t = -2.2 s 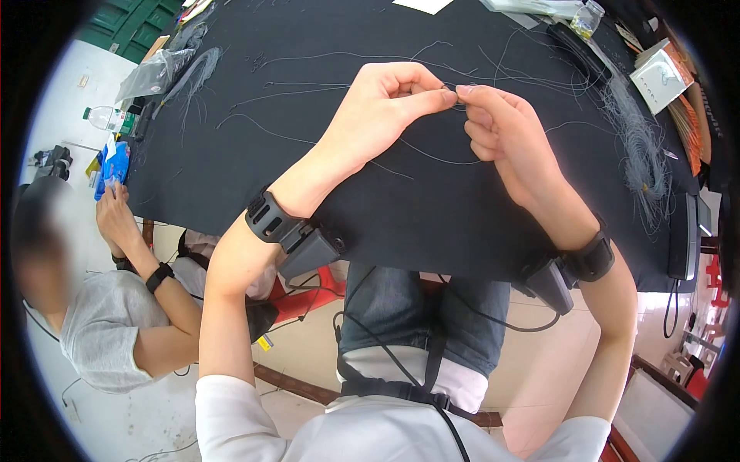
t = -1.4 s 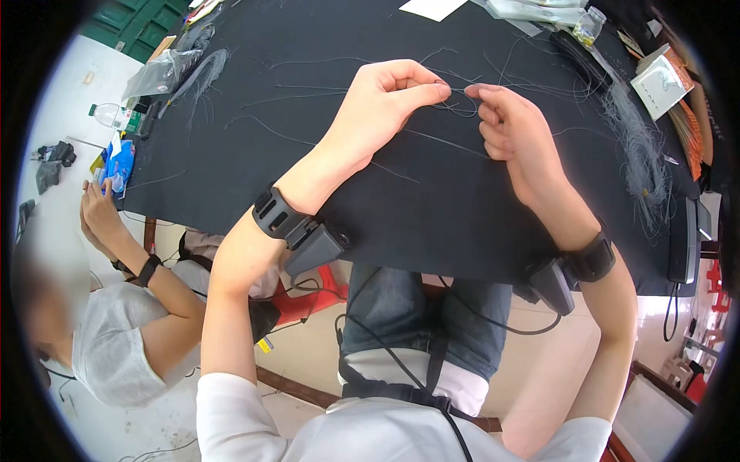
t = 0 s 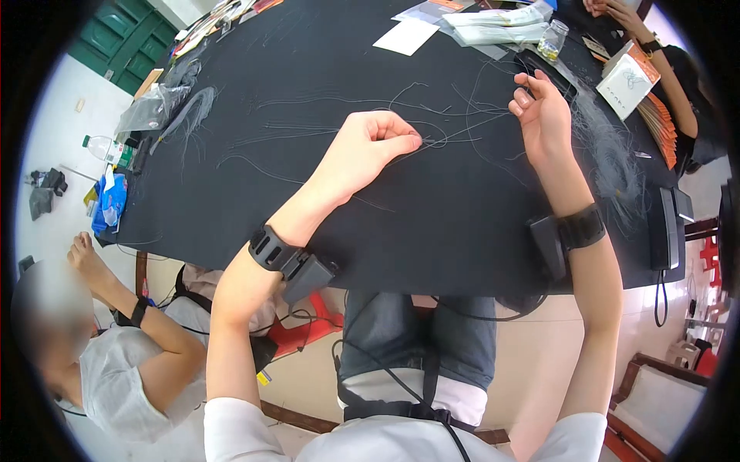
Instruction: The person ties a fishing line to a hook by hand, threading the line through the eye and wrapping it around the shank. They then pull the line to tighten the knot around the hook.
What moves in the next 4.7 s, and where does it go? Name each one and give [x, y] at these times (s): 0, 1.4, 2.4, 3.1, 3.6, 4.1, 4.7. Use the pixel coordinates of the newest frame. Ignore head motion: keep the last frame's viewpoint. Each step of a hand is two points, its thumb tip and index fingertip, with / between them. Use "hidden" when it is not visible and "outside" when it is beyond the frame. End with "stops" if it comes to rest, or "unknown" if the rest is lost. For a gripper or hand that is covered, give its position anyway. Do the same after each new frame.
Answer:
thin gray fishing line: [465, 129] [440, 129] [439, 134] [436, 131] [434, 135] [435, 136] [426, 128]
small metal fishing hook: [421, 142] [433, 144] [432, 148] [430, 140] [430, 141] [432, 142] [419, 123]
left hand: [421, 137]/[419, 139] [410, 148]/[422, 137] [407, 148]/[421, 137] [411, 144]/[424, 130] [410, 146]/[423, 132] [411, 145]/[424, 132] [405, 132]/[413, 121]
right hand: [532, 80]/[532, 70] [468, 126]/[453, 107] [464, 127]/[450, 112] [448, 128]/[442, 134] [446, 129]/[442, 137] unknown

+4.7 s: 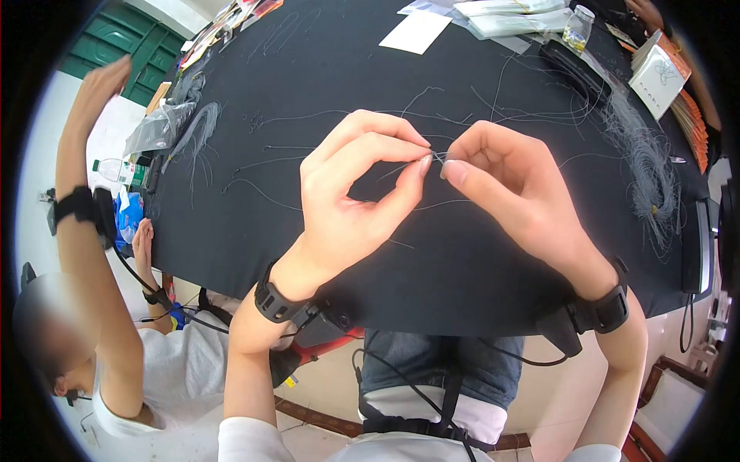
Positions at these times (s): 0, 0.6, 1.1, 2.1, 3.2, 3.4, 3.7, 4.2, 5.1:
thin gray fishing line: [439, 158] [447, 171] [453, 170] [450, 168] [436, 166] [440, 170] [454, 164] [463, 183] [464, 166]
small metal fishing hook: [431, 152] [445, 173] [453, 182] [448, 171] [438, 157] [441, 162] [450, 171] [461, 184] [461, 185]
left hand: [414, 163]/[422, 152] [426, 181]/[435, 173] [430, 187]/[442, 177] [430, 179]/[439, 173] [423, 160]/[428, 156] [422, 168]/[433, 159] [432, 180]/[437, 170] [440, 190]/[448, 184] [448, 188]/[451, 183]
right hand: [451, 169]/[452, 175] [460, 176]/[464, 175] [458, 155]/[457, 160] [459, 163]/[458, 172] [444, 180]/[445, 189] [451, 184]/[454, 186] [466, 161]/[466, 166] [467, 170]/[453, 180] [474, 144]/[470, 165]

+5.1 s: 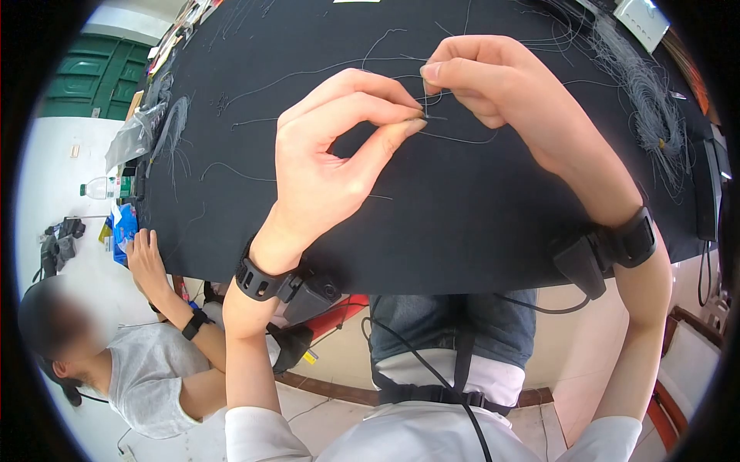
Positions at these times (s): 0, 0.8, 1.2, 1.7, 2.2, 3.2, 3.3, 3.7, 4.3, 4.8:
thin gray fishing line: [424, 95] [415, 82] [410, 71] [420, 58] [457, 82] [494, 74] [496, 74] [471, 144] [457, 145] [457, 153]
small metal fishing hook: [424, 117] [402, 95] [386, 78] [372, 72] [395, 92] [419, 120] [419, 121] [421, 113] [447, 145] [450, 152]
left hand: [410, 123]/[410, 116] [389, 105]/[389, 99] [377, 83]/[381, 74] [359, 75]/[372, 76] [382, 94]/[392, 90] [412, 122]/[414, 122] [413, 125]/[415, 125] [412, 118]/[413, 116] [418, 154]/[430, 142] [424, 160]/[437, 150]
right hand: [431, 68]/[434, 94] [433, 55]/[437, 80] [440, 66]/[435, 77] [457, 47]/[453, 60] [510, 5]/[493, 7] outside outside [521, 32]/[498, 43] [478, 123]/[467, 132] [471, 156]/[470, 159]

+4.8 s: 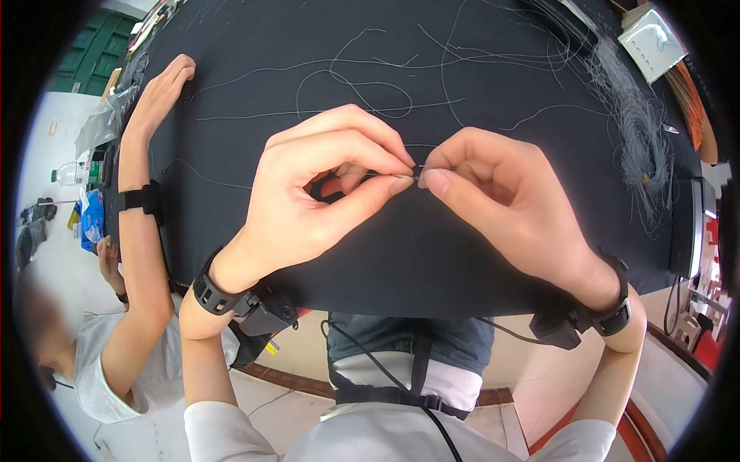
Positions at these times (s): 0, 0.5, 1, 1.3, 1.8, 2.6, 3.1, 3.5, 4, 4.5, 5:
thin gray fishing line: [420, 179] [417, 169] [420, 179] [422, 192] [417, 202] [409, 186] [428, 194] [426, 196] [417, 191] [423, 193] [429, 186]
small metal fishing hook: [413, 178] [405, 169] [413, 205] [416, 205] [414, 209] [400, 166] [415, 209] [422, 217] [415, 193] [418, 193] [428, 210]
left hand: [383, 184]/[398, 176] [376, 175]/[391, 166] [389, 205]/[402, 191] [395, 212]/[408, 193] [391, 214]/[405, 199] [374, 175]/[387, 165] [390, 211]/[402, 208] [395, 222]/[414, 214] [392, 200]/[404, 192] [397, 197]/[407, 190] [406, 216]/[413, 205]
right hand: [435, 184]/[434, 185] [445, 173]/[442, 175] [440, 198]/[437, 196] [438, 205]/[437, 204] [436, 211]/[433, 208] [431, 216]/[435, 211] [451, 187]/[456, 182] [445, 182]/[447, 175] [432, 201]/[436, 192] [442, 200]/[446, 200] [445, 167]/[447, 169]

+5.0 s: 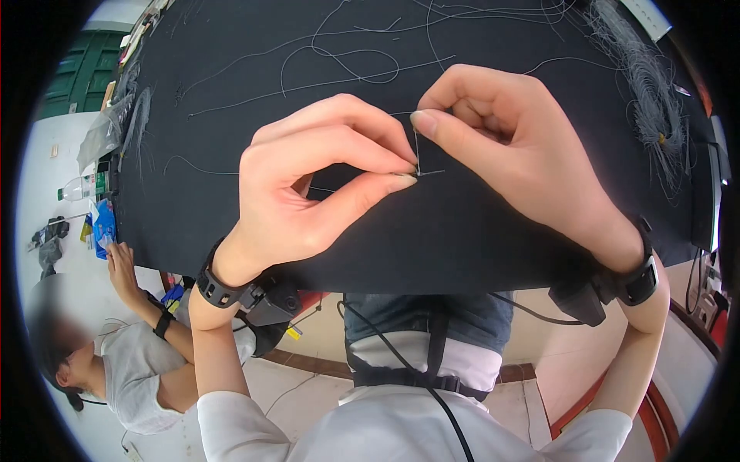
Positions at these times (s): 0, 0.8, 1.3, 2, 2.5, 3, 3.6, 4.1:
thin gray fishing line: [416, 148] [416, 148] [394, 168] [425, 141] [396, 138] [418, 146] [390, 136] [416, 143]
small metal fishing hook: [416, 174] [407, 148] [413, 154] [421, 164] [396, 128] [416, 161] [390, 123] [414, 160]
left hand: [392, 183]/[397, 169] [379, 153]/[389, 144] [400, 172]/[394, 163] [393, 170]/[403, 161] [370, 138]/[382, 127] [380, 163]/[394, 158] [365, 134]/[374, 121] [371, 159]/[393, 149]
right hand: [433, 126]/[437, 129] [435, 147]/[444, 152] [408, 172]/[414, 176] [434, 100]/[432, 122] [411, 158]/[414, 160] [428, 119]/[435, 126] [401, 161]/[415, 159] [443, 108]/[450, 122]

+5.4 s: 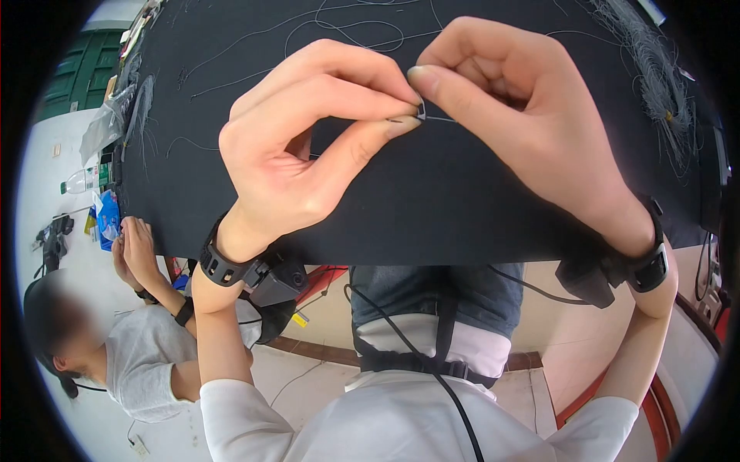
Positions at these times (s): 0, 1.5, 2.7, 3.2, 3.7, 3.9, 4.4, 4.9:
thin gray fishing line: [423, 105] [429, 98] [412, 92] [423, 83] [403, 86] [404, 27] outside [469, 2]
small metal fishing hook: [420, 117] [425, 115] [408, 89] [417, 100] [397, 75] [354, 32] [277, 7] [349, 32]
left hand: [374, 118]/[396, 108] [379, 117]/[401, 108] [375, 99]/[388, 84] [372, 107]/[393, 92] [374, 87]/[379, 68] [345, 43]/[345, 30] [252, 12]/outside [339, 33]/[347, 29]
right hand: [427, 90]/[432, 99] [437, 75]/[444, 88] [415, 98]/[421, 99] [439, 59]/[446, 68] [423, 100]/[438, 99] [455, 22]/[457, 31] outside outside

